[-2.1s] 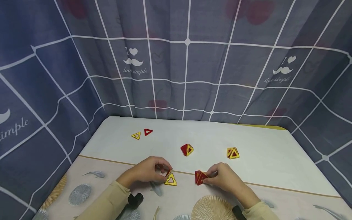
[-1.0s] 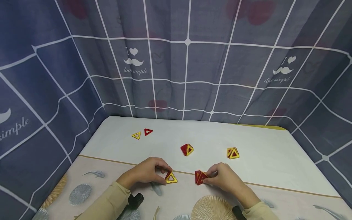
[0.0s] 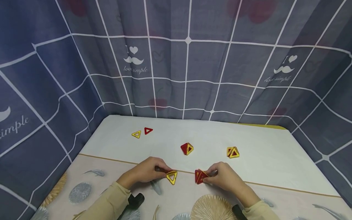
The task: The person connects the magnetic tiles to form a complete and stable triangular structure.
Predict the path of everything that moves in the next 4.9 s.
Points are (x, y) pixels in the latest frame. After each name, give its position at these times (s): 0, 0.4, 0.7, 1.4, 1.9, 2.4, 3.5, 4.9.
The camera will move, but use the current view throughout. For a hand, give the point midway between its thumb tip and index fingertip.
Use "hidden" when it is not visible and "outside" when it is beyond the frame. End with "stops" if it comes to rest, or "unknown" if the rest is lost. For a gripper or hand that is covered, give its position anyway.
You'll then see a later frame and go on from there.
red triangular magnetic tile: (148, 130) (148, 130) (148, 130) (148, 130) (148, 130) (148, 130) (148, 131) (163, 154)
left hand: (168, 176) (168, 175) (168, 175) (166, 173) (151, 140) (146, 130) (146, 133) (162, 157)
right hand: (203, 182) (204, 181) (203, 181) (193, 168) (176, 176) (174, 180) stops

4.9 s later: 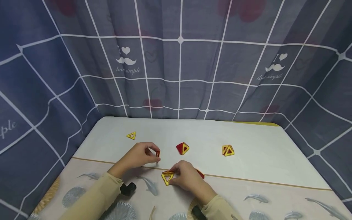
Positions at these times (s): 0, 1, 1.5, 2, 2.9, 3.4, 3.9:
red triangular magnetic tile: (158, 155) (163, 174) (164, 174) (165, 175) hidden hidden hidden
left hand: (157, 158) (162, 178) (163, 179) (162, 177) (159, 173) (148, 150) (130, 132)

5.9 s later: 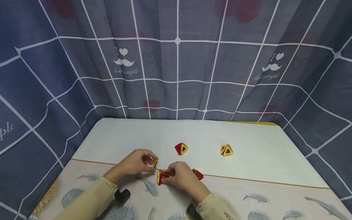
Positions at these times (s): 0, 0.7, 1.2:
yellow triangular magnetic tile: (155, 163) (158, 175) (160, 175)
left hand: (154, 167) (158, 180) (160, 180)

